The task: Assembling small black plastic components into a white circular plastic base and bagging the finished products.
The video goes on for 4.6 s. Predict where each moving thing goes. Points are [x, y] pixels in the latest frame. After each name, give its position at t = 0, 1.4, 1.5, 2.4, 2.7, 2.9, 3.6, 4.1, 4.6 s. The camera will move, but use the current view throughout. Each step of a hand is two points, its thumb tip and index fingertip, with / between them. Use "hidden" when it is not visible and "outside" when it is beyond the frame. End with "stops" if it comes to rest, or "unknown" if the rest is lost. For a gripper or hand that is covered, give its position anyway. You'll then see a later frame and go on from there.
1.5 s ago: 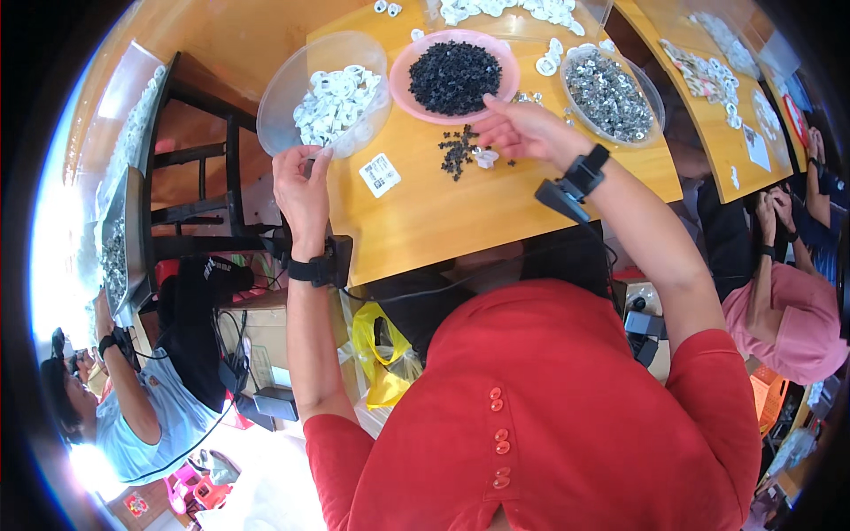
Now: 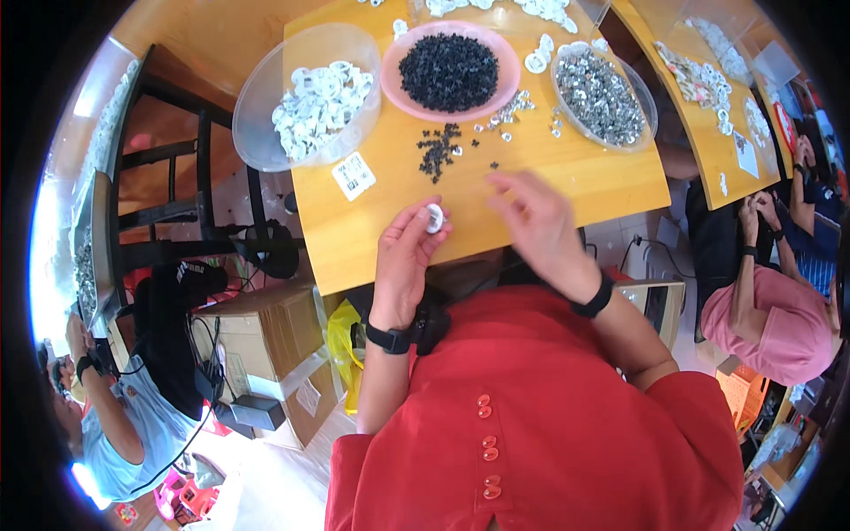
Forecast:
white round plastic base: [433, 218] [449, 208] [451, 208] [434, 211] [396, 212] [372, 223] [351, 225] [348, 226] [416, 213]
left hand: [424, 212]/[438, 200] [436, 215]/[442, 197] [435, 218]/[444, 201] [415, 226]/[421, 205] [369, 240]/[373, 212] [347, 258]/[344, 221] [336, 253]/[329, 214] [338, 246]/[336, 213] [399, 213]/[405, 192]
right hand: [497, 203]/[498, 185] [465, 213]/[469, 213] [469, 208]/[472, 211] [453, 199]/[448, 209] [406, 204]/[399, 209] [384, 221]/[377, 220] [494, 145]/[486, 136] [551, 142]/[551, 140] [495, 171]/[499, 161]

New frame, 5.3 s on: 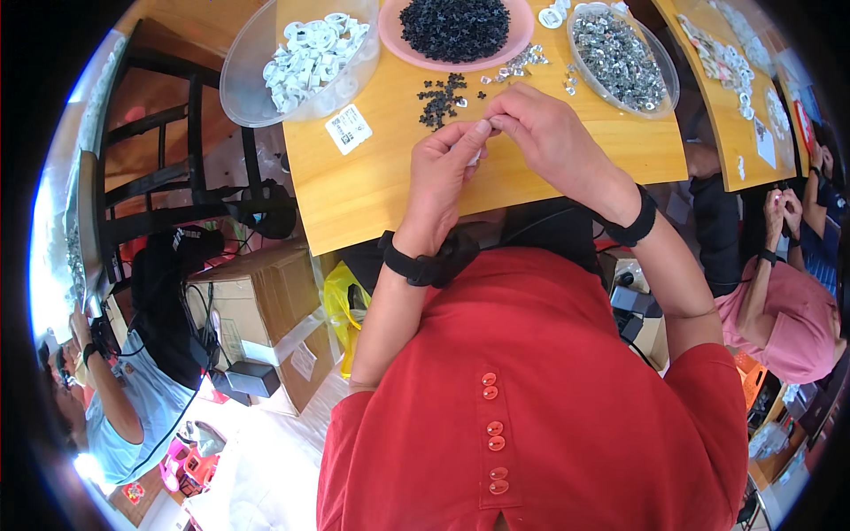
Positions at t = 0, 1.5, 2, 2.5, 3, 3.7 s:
white round plastic base: [474, 155] [473, 130] [468, 136] [457, 135] [452, 141] [465, 138]
left hand: [483, 124]/[494, 131] [456, 135]/[466, 115] [461, 144]/[461, 117] [461, 148]/[454, 119] [459, 155]/[450, 124] [464, 147]/[461, 119]
right hand: [499, 120]/[495, 116] [489, 137]/[495, 134] [486, 140]/[495, 138] [476, 142]/[482, 141] [470, 143]/[475, 144] [483, 143]/[478, 140]

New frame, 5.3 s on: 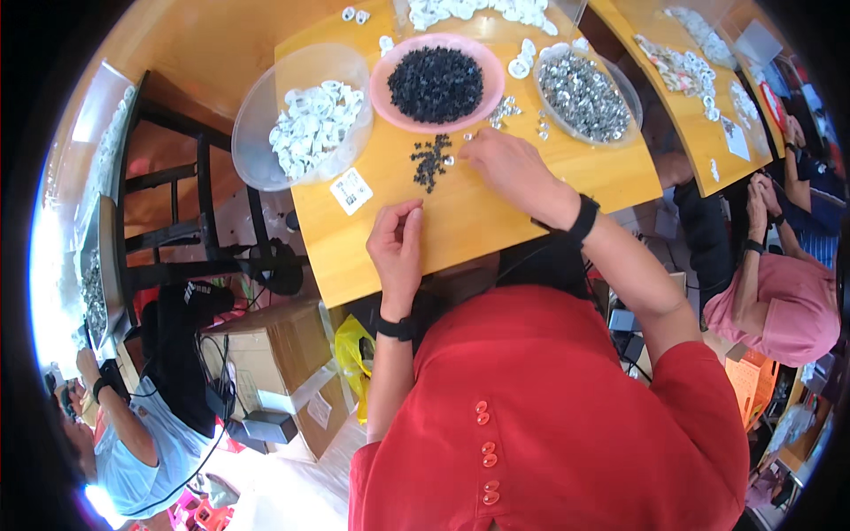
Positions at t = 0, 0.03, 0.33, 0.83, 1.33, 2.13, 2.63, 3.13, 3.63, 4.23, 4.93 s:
white round plastic base: [518, 68] [518, 68] [518, 68] [518, 64] [461, 158] [422, 194] [436, 198] [462, 194] [458, 203] [448, 196] [396, 178]
small silver metal clip: [495, 143] [495, 143] [495, 143] [495, 143] [495, 143] [495, 143] [494, 141] [468, 169] [459, 181] [448, 177] [383, 194]
left hand: [416, 211]/[418, 205] [415, 213]/[417, 206] [419, 211]/[422, 205] [420, 209]/[423, 203] [445, 189]/[440, 157] [411, 206]/[413, 184] [429, 208]/[427, 185] [456, 181]/[464, 176] [453, 184]/[455, 182] [434, 183]/[439, 171] [384, 193]/[384, 160]
right hand: [480, 160]/[472, 153] [482, 162]/[474, 155] [535, 53]/[526, 48] [531, 50]/[525, 45] [470, 148]/[461, 143] [524, 133]/[522, 132] [502, 134]/[500, 130] [478, 163]/[470, 166] [468, 174]/[468, 173] [462, 177]/[464, 174] [439, 184]/[430, 177]

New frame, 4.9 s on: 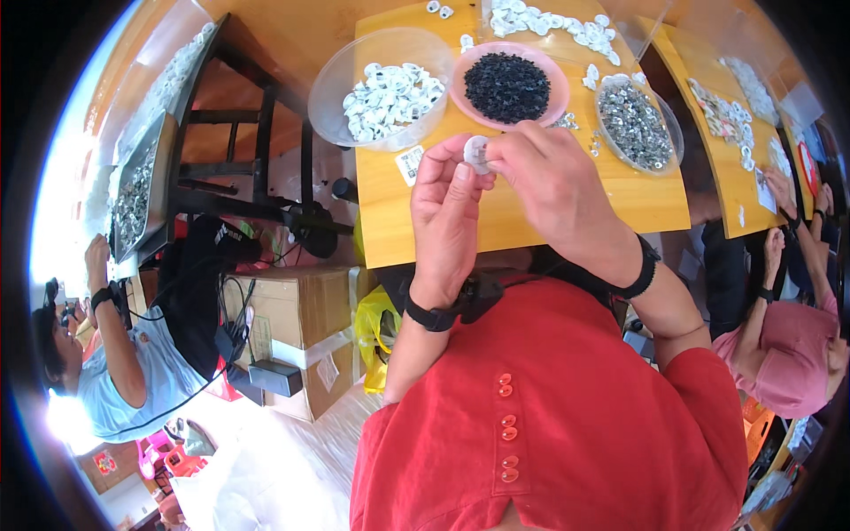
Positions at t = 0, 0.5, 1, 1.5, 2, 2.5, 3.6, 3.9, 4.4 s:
white round plastic base: [478, 154] [473, 156] [444, 166] [437, 172] [446, 170] [442, 173] [457, 167] [454, 171] [455, 178]
small silver metal clip: [483, 155] [465, 161] [448, 167] [448, 169] [447, 171] hidden [461, 174] hidden hidden
left hand: [463, 165]/[466, 138] [466, 168]/[462, 146] [424, 175]/[433, 145] [430, 175]/[434, 159] [438, 178]/[442, 150] [434, 179]/[447, 159] [451, 175]/[460, 148] [445, 175]/[455, 152] [447, 178]/[455, 161]
right hand: [511, 168]/[506, 160] [492, 183]/[485, 172] [459, 169]/[459, 154] [450, 170]/[452, 164] [462, 172]/[464, 166] [460, 182]/[462, 173] [475, 172]/[475, 164] [475, 179]/[476, 168] [476, 185]/[476, 178]

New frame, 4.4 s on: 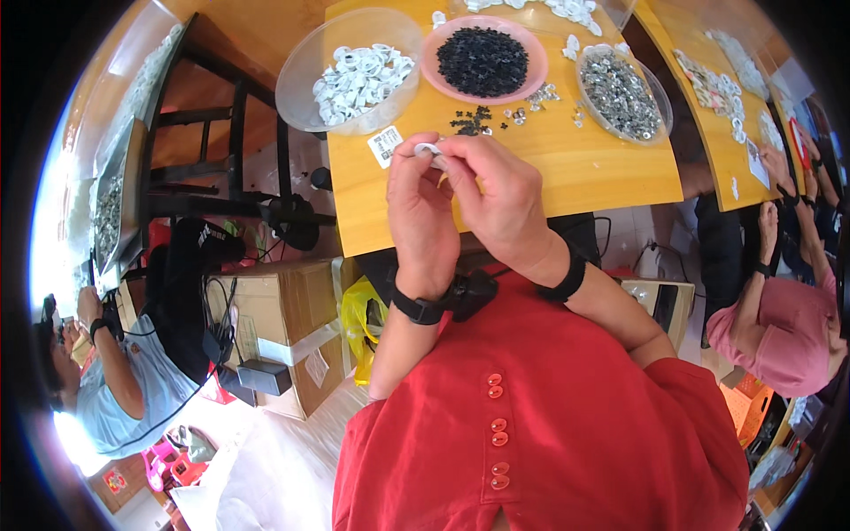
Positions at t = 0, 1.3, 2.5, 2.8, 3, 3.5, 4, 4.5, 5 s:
white round plastic base: [428, 153] [440, 163] [486, 170] [487, 172] [479, 173] [475, 171] [474, 178] [473, 175] [465, 159]
small black plastic component: [503, 126] [503, 126] [482, 142] [487, 150] [484, 149] stops
left hand: [419, 154]/[428, 136] [433, 167]/[441, 149] [474, 149]/[487, 152] [476, 151]/[484, 150] [474, 152]/[479, 151] [468, 150]/[472, 148] [468, 155]/[473, 156] [467, 154]/[471, 151] [445, 153]/[461, 137]
right hand: [450, 158]/[449, 151] [454, 163]/[453, 158] [499, 141]/[493, 131] [507, 149]/[498, 141] [500, 151]/[493, 146] [496, 149]/[495, 143] [497, 157]/[496, 151] stops

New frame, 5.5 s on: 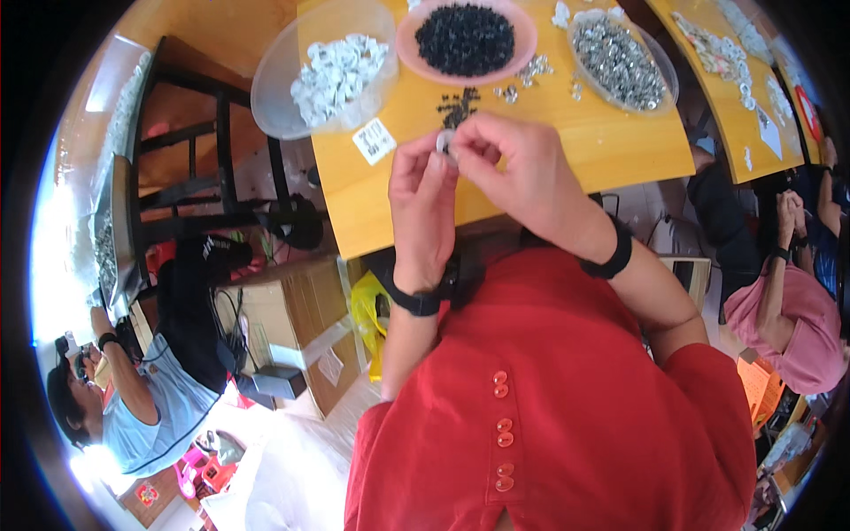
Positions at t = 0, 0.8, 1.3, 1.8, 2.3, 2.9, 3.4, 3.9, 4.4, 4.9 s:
white round plastic base: [445, 142] [449, 158] [409, 134] hidden hidden hidden hidden hidden hidden hidden
white round base with black insert: hidden outside outside outside outside outside outside outside outside [248, 23]
left hand: [441, 157]/[438, 136] [449, 170]/[440, 152] [420, 145]/[403, 125] [392, 137]/[388, 126] [421, 179]/[417, 182] [413, 176]/[408, 180] [413, 179]/[409, 182] [417, 187]/[412, 190] [414, 185]/[410, 187] [368, 153]/[360, 135]
right hand: [465, 150]/[474, 149] [462, 162]/[462, 161] [504, 164]/[498, 149] [545, 200]/[542, 194] [584, 239]/[585, 236] [608, 235]/[610, 234] outside outside outside [317, 21]/[286, 3]

